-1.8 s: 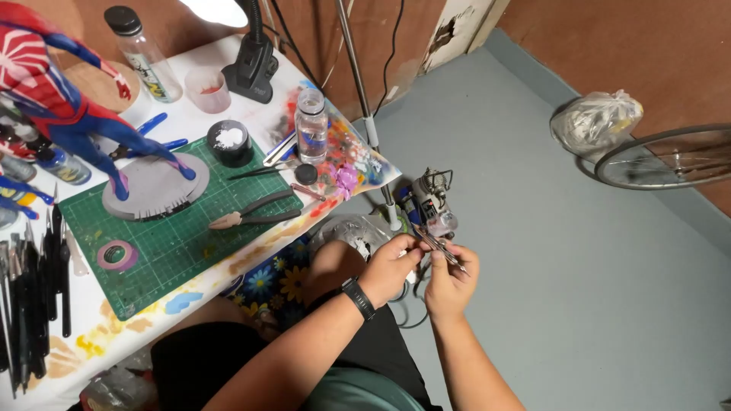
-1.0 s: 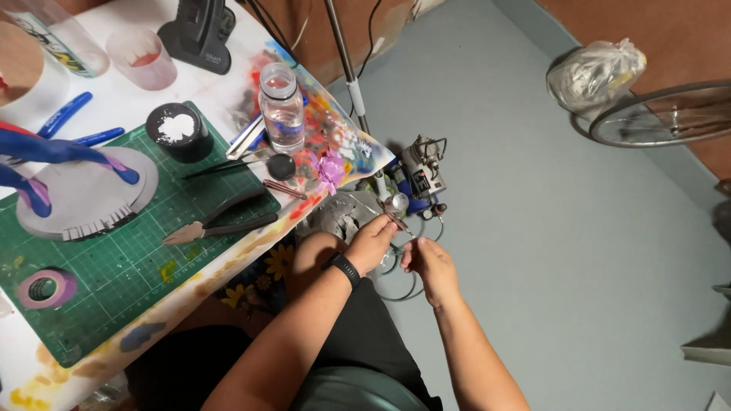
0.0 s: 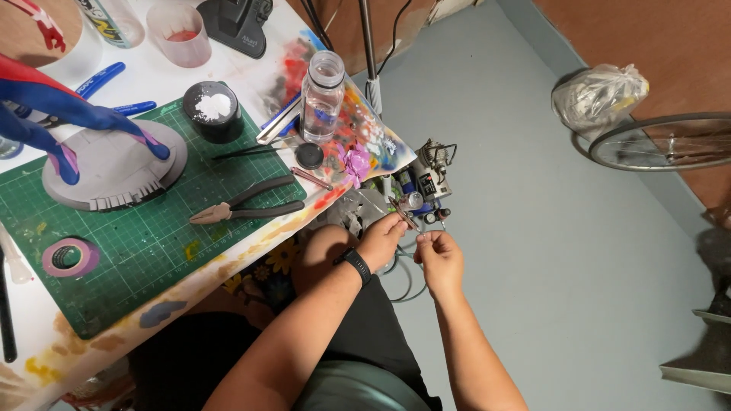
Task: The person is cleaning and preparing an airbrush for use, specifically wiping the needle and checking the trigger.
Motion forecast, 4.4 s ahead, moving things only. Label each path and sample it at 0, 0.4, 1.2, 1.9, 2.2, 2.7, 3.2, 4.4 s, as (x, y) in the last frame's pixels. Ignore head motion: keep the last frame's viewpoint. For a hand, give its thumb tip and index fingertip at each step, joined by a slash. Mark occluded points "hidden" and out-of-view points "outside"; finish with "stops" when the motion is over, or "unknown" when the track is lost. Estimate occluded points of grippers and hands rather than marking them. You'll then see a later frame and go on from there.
silver airbrush with paint cup: (405, 217) (404, 216) (401, 214) (399, 213) (391, 206) (388, 204) stops
thin airbrush needle: hidden hidden hidden hidden (424, 235) (463, 261) (417, 259) (385, 255)
left hand: (404, 223)/(410, 223) (403, 223)/(409, 225) (401, 220)/(407, 226) (400, 222)/(407, 227) (393, 214)/(402, 216) (390, 212)/(398, 219) (387, 208)/(389, 220) (385, 206)/(394, 214)
right hand: (421, 237)/(416, 245) (427, 231)/(416, 244) (420, 238)/(425, 234) (433, 245)/(427, 251) (445, 255)/(439, 259) (488, 290)/(487, 296) (438, 286)/(437, 292) (392, 282)/(385, 282)

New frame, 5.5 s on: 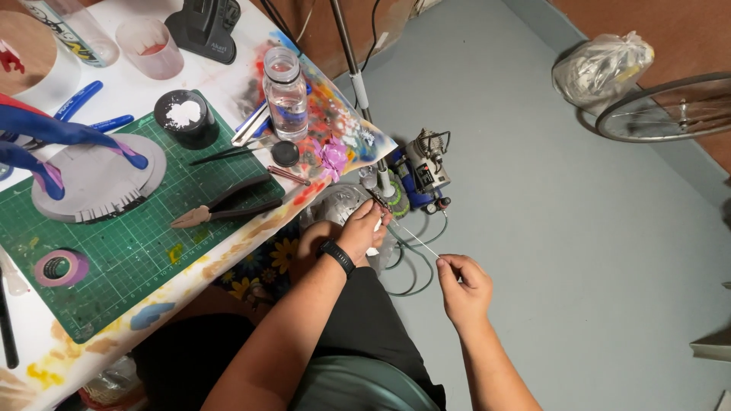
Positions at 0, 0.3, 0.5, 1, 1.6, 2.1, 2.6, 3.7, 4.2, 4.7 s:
thin airbrush needle: (417, 240) (418, 240) (417, 240) (414, 234) (415, 233) (415, 234) (416, 229) stops
left hand: (376, 203)/(386, 210) (378, 203)/(389, 212) (378, 203)/(388, 212) (379, 204)/(390, 212) (379, 204)/(390, 211) (383, 206)/(393, 212) (384, 207)/(393, 210) (384, 205)/(394, 210) (385, 206)/(394, 210) (391, 211)/(397, 215)
right hand: (441, 260)/(439, 260) (440, 260)/(438, 260) (439, 259)/(439, 260) (437, 251)/(434, 255) (435, 251)/(434, 254) (436, 251)/(434, 253) (440, 244)/(438, 246) (448, 244)/(446, 247) (444, 243)/(442, 245) (436, 242)/(436, 242)

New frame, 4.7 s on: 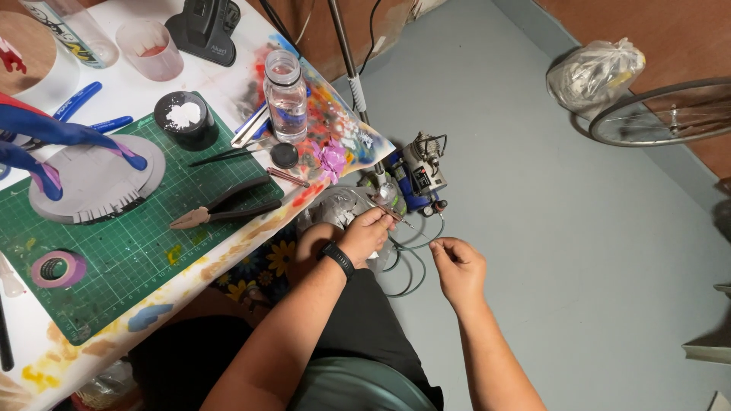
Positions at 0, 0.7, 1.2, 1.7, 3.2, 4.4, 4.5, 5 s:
right hand: (434, 245)/(434, 245) (438, 241)/(435, 241) (431, 229)/(425, 236) (421, 223)/(418, 230) (424, 220)/(418, 228) (421, 224)/(417, 223) (418, 224)/(416, 226) (423, 233)/(419, 235)

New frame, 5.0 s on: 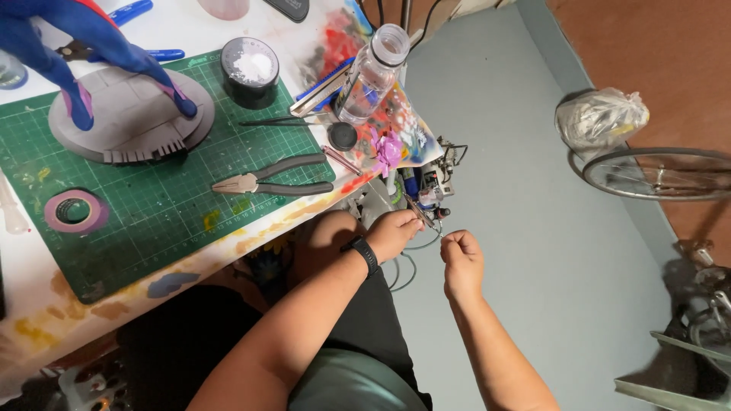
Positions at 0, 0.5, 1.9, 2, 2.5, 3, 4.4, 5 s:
silver airbrush with paint cup: (420, 212) (420, 213) (422, 213) (423, 215) (455, 220) (445, 225) (453, 231) (466, 220)
left hand: (418, 223)/(421, 231) (416, 219)/(418, 228) (415, 222)/(415, 232) (419, 221)/(418, 231) (402, 225)/(413, 204) (417, 221)/(414, 208) (404, 220)/(409, 219) (411, 218)/(414, 216)
right hand: (448, 245)/(444, 246) (442, 237)/(439, 239) (424, 219)/(423, 212) (424, 220)/(422, 213) (463, 226)/(460, 219) (449, 227)/(447, 221) (460, 232)/(457, 226) (469, 225)/(478, 215)

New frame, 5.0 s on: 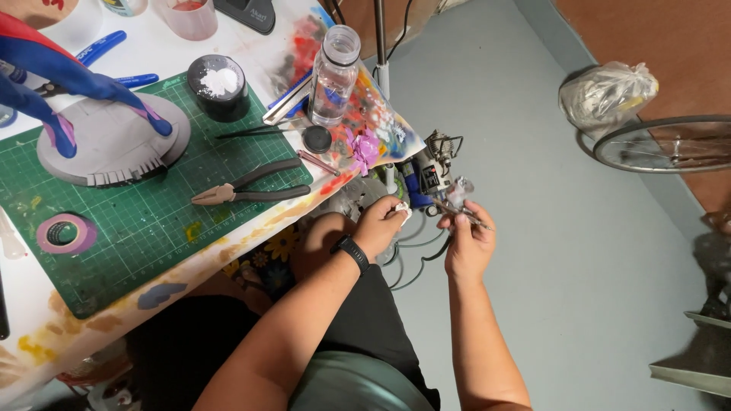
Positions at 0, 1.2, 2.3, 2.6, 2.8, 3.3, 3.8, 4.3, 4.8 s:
silver airbrush with paint cup: (457, 210) (408, 129) (451, 165) (443, 165) (444, 166) (436, 164) (437, 164) (439, 159) (422, 118)
left hand: (404, 213)/(407, 210) (385, 184)/(398, 179) (460, 188)/(460, 180) (446, 187)/(446, 181) (448, 186)/(453, 179) (437, 183)/(437, 177) (437, 185)/(434, 177) (444, 180)/(440, 173) (424, 198)/(418, 191)
right hand: (461, 214)/(469, 203) (413, 130)/(415, 114) (485, 178)/(485, 184) (476, 178)/(480, 187) (472, 182)/(478, 193) (467, 173)/(468, 186) (466, 182)/(470, 184) (444, 184)/(468, 151) (427, 124)/(430, 102)

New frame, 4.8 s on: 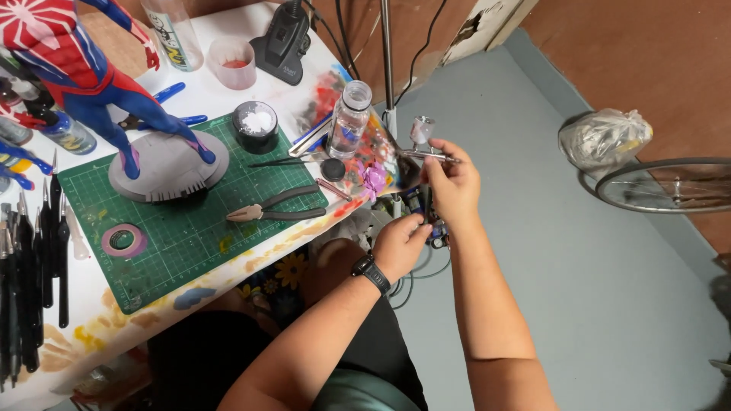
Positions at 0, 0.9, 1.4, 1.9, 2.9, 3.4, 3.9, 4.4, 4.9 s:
silver airbrush with paint cup: (425, 154) (417, 151) (416, 151) (410, 151) (408, 158) stops
left hand: (428, 225)/(423, 219) (421, 224)/(416, 217) (422, 224)/(415, 218) (405, 238)/(406, 232) stops
right hand: (430, 159)/(433, 141) (421, 152)/(426, 142) (419, 152)/(424, 142) (414, 152)/(420, 143) (410, 161)/(414, 150) (410, 161)/(415, 151) (409, 161)/(413, 152) (412, 160)/(415, 144) (412, 160)/(417, 151)

